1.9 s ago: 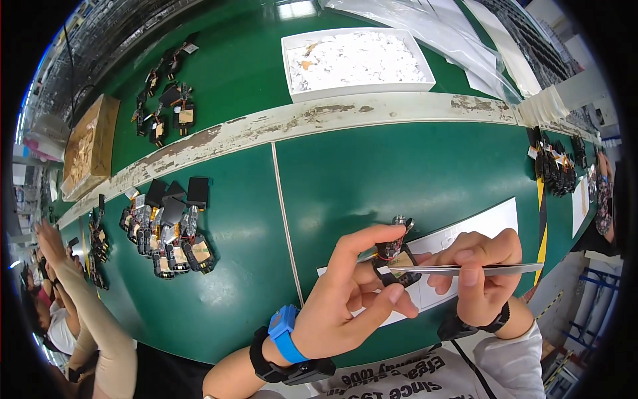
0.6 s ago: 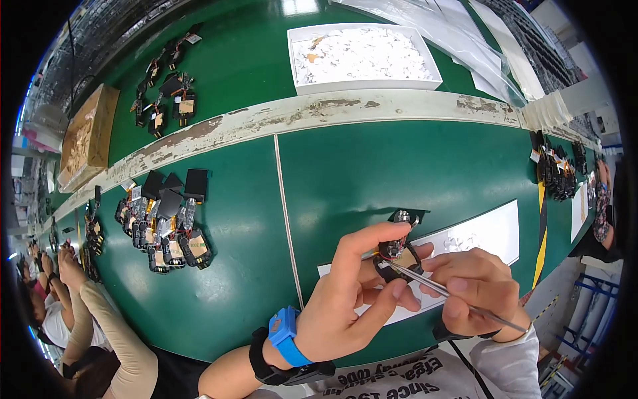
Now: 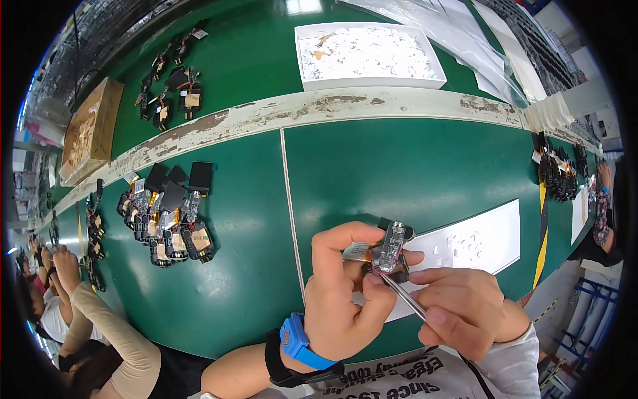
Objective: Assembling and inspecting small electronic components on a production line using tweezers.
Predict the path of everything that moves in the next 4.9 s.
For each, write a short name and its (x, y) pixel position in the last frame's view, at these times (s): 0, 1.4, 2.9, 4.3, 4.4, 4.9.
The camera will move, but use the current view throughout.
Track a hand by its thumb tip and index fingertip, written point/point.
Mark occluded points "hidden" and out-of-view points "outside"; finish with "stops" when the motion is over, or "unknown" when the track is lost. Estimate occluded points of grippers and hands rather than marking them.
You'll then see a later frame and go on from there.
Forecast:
black electronic module with wired circuit board: (390, 255) (389, 252) (390, 246) (387, 245) stops
metal tweezers: (429, 318) (454, 312) (439, 299) (446, 289) (447, 288) (492, 247)
left hand: (365, 268)/(371, 233) (373, 257)/(370, 228) (385, 269)/(373, 224) stops
right hand: (405, 340)/(430, 309) (434, 337)/(447, 299) (430, 317)/(444, 290) (430, 304)/(440, 277) (429, 300)/(438, 275) (505, 243)/(500, 237)

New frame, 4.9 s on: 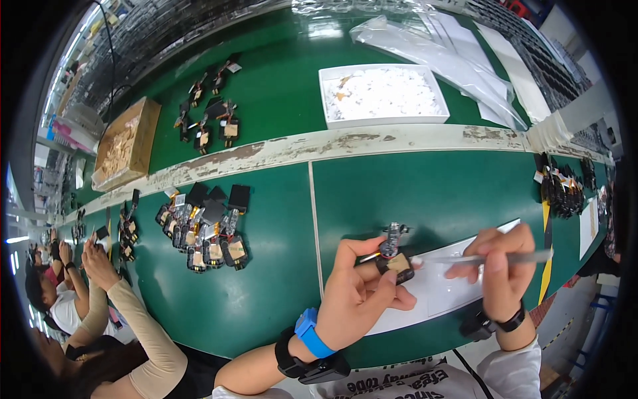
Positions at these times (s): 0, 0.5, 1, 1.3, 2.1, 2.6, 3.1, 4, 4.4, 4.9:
black electronic module with wired circuit board: (394, 256) (392, 257) (397, 266) (394, 266) (394, 270) (398, 275) (410, 282) (397, 287) (400, 289) (405, 287)
metal tweezers: (483, 259) (491, 239) (494, 245) (492, 241) (493, 246) (508, 254) (454, 269) (435, 285) (475, 238) (472, 247)
left hand: (393, 277)/(383, 247) (382, 276)/(384, 237) (385, 289)/(390, 247) (382, 287)/(391, 242) (377, 285)/(397, 248) (393, 286)/(403, 257) (413, 292)/(414, 269) (414, 288)/(413, 280) (409, 288)/(407, 281) (411, 291)/(411, 275)
right hand: (494, 255)/(491, 251) (478, 241)/(484, 248) (482, 248)/(486, 256) (477, 244)/(480, 248) (473, 248)/(485, 252) (481, 254)/(478, 257) (444, 277)/(445, 260) (438, 285)/(431, 275) (469, 255)/(471, 247) (452, 268)/(460, 259)

